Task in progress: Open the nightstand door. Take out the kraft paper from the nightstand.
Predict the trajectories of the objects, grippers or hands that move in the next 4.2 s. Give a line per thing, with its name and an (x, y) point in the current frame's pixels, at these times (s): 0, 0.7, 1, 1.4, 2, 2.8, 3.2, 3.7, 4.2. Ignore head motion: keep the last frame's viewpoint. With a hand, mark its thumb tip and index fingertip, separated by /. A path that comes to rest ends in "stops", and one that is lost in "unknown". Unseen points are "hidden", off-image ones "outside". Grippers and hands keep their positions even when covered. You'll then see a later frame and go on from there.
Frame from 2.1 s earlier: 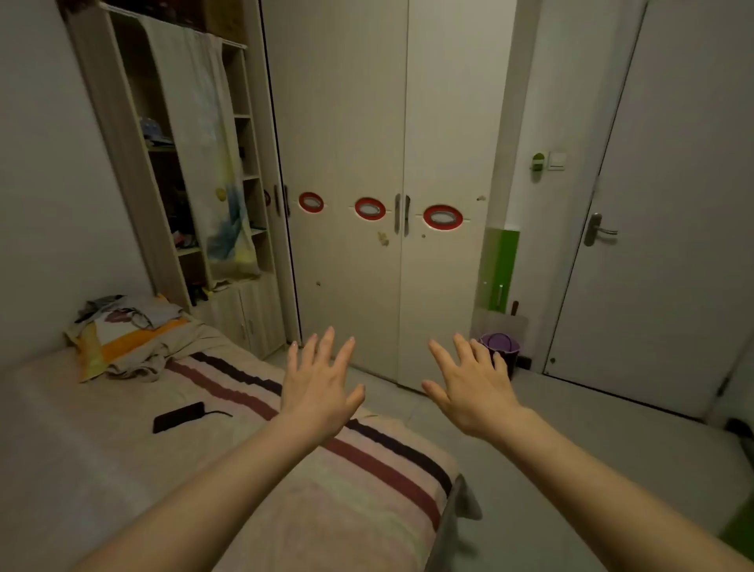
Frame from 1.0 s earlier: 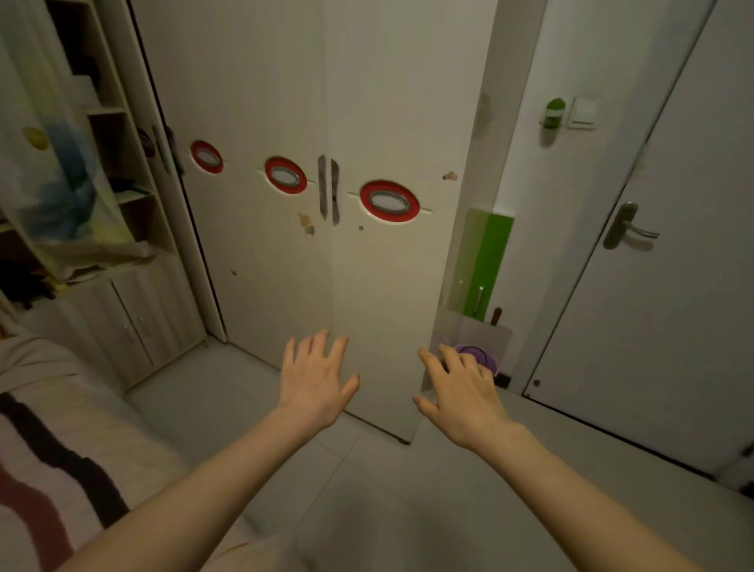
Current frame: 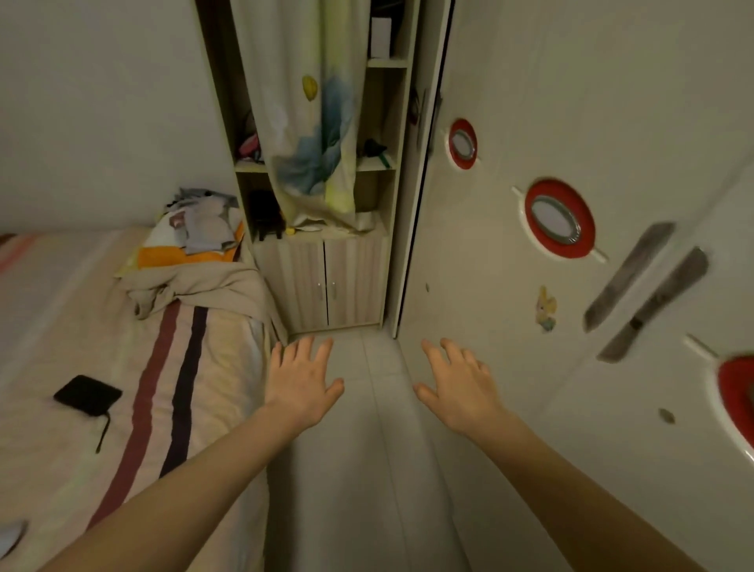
left light-wood nightstand door: (293, 284) (293, 284) (293, 284) (293, 284) (289, 275) (279, 281) (275, 292) (275, 292) (266, 286)
right light-wood nightstand door: (355, 281) (355, 281) (355, 281) (355, 281) (364, 274) (372, 281) (377, 285) (387, 287) (388, 283)
left hand: (345, 371)/(330, 329) (320, 245)/(304, 235) (310, 236)/(299, 224) (315, 241)/(306, 231) (315, 248)/(308, 240) (307, 259)/(300, 261) (293, 271)/(284, 267) (295, 275)/(284, 271) (318, 262)/(313, 252)
right hand: (414, 377)/(424, 336) (362, 234)/(364, 219) (346, 226)/(347, 215) (330, 243)/(333, 232) (328, 250)/(333, 237) (345, 266)/(349, 263) (365, 266)/(368, 270) (389, 273)/(387, 266) (360, 271)/(359, 259)

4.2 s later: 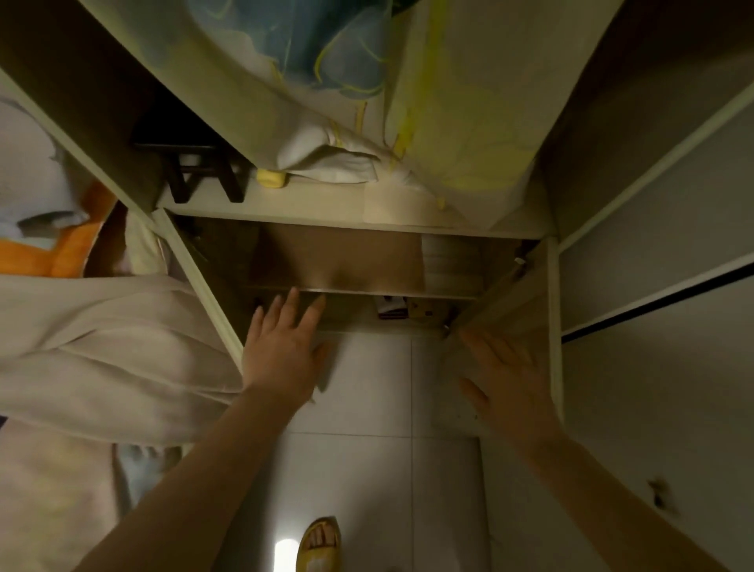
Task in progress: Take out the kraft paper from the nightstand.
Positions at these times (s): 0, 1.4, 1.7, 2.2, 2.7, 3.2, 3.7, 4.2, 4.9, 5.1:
brown kraft paper sheet: (339, 259) (339, 259) (339, 259) (341, 258) (344, 275) (353, 294) (371, 327) (352, 349) hidden hidden
left hand: (333, 333)/(324, 285) (296, 325)/(283, 305) (301, 289)/(288, 262) (306, 281)/(287, 259) (295, 302)/(277, 280) (307, 332)/(278, 297) (309, 378)/(272, 326) (249, 436)/(183, 342) unknown
right hand: (458, 384)/(463, 335) (388, 328)/(390, 295) (390, 298)/(397, 272) (378, 287)/(391, 263) (385, 307)/(406, 283) (423, 319)/(433, 295) (473, 350)/(477, 312) (513, 383)/(519, 325) (381, 533)/(382, 317) unknown

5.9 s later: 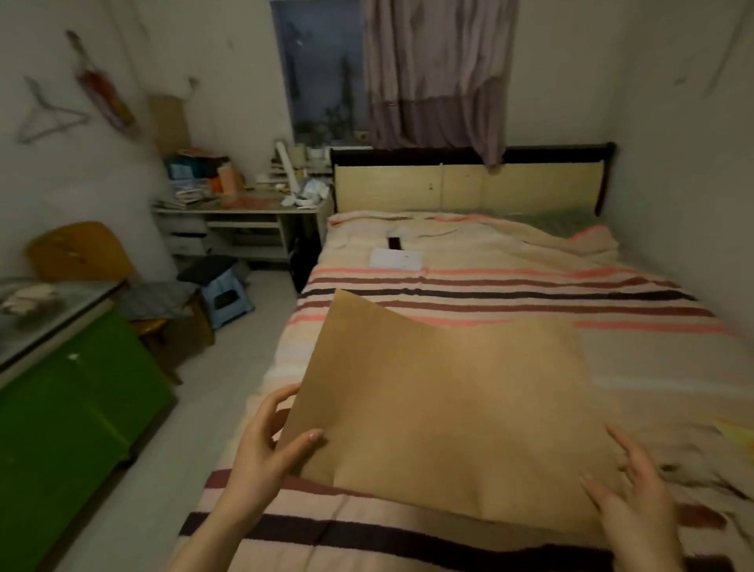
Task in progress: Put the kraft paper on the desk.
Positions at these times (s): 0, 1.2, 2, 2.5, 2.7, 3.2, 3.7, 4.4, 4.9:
brown kraft paper sheet: (454, 419) outside (61, 251) (151, 209) (177, 201) (223, 190) (235, 185) (242, 182) (243, 191)
left hand: (334, 419)/(308, 381) outside outside (100, 212)/(97, 204) (135, 198)/(131, 192) (190, 192)/(184, 187) (207, 185)/(204, 183) (217, 182)/(213, 179) (219, 191)/(215, 188)
right hand: (575, 484)/(586, 415) (58, 371)/(71, 336) (123, 249)/(132, 230) (183, 212)/(193, 199) (208, 205)/(216, 193) (252, 189)/(258, 179) (259, 182)/(264, 176) (263, 181)/(269, 177) (262, 188)/(268, 186)

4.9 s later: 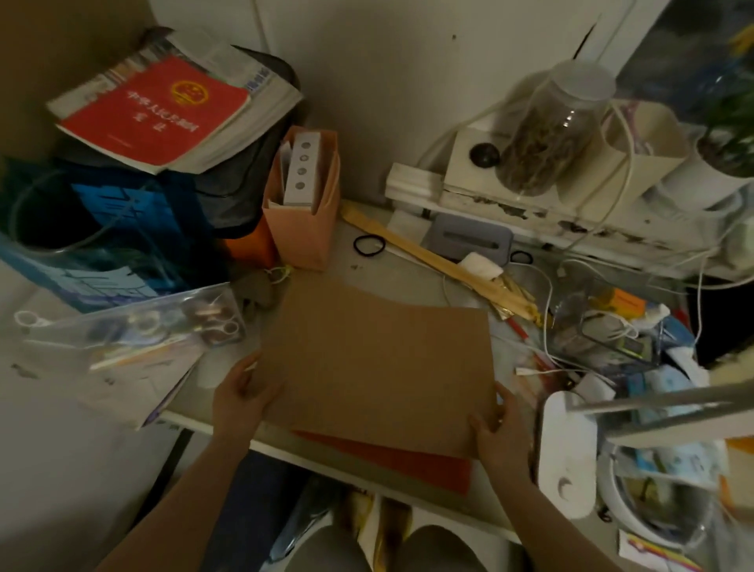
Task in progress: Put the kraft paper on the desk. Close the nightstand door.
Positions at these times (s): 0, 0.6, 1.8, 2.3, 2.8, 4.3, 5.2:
brown kraft paper sheet: (377, 369) (372, 372) (397, 385) (397, 385) hidden hidden hidden
left hand: (282, 385)/(263, 353) (283, 397)/(267, 361) (386, 402)/(385, 380) outside unknown
right hand: (477, 417)/(497, 386) (449, 426)/(467, 393) (500, 487)/(530, 447) outside unknown

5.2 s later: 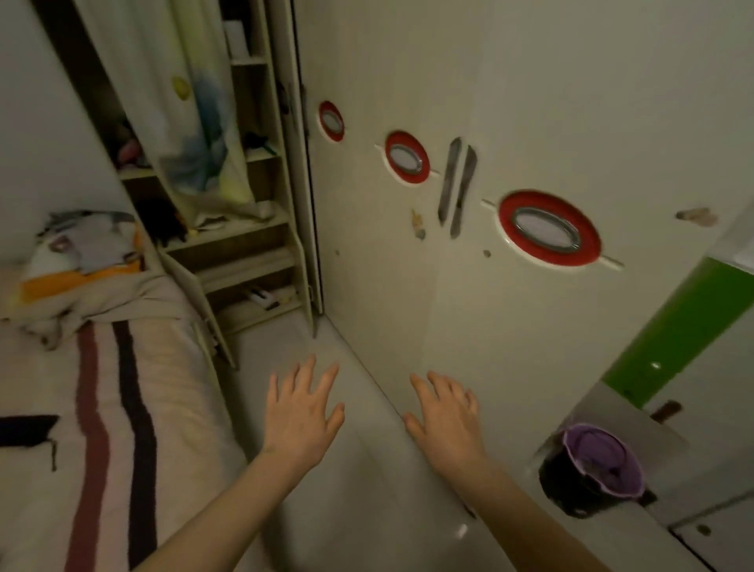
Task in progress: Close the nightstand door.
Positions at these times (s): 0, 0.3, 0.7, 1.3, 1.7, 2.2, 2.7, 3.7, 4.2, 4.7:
left light-wood nightstand door: (200, 307) (200, 307) (200, 307) (200, 307) (200, 307) (200, 307) (194, 282) (204, 257) (204, 250) (204, 240)
right light-wood nightstand door: (303, 277) (303, 277) (303, 277) (303, 277) (303, 277) (303, 277) (302, 270) (278, 248) (262, 241) (255, 230)
left hand: (339, 426)/(328, 385) (315, 349)/(297, 336) (263, 283)/(248, 266) (206, 248)/(194, 238) (195, 246)/(182, 240) (193, 259)/(179, 257) (209, 255)/(198, 256) (217, 246)/(209, 235) stops
right hand: (404, 407)/(413, 369) (368, 324)/(370, 297) (312, 270)/(315, 252) (279, 231)/(281, 224) (273, 218)/(275, 212) (278, 239)/(282, 228) (290, 246)/(291, 238) (257, 243)/(260, 236) (247, 240)/(246, 228) (246, 239)/(244, 226)

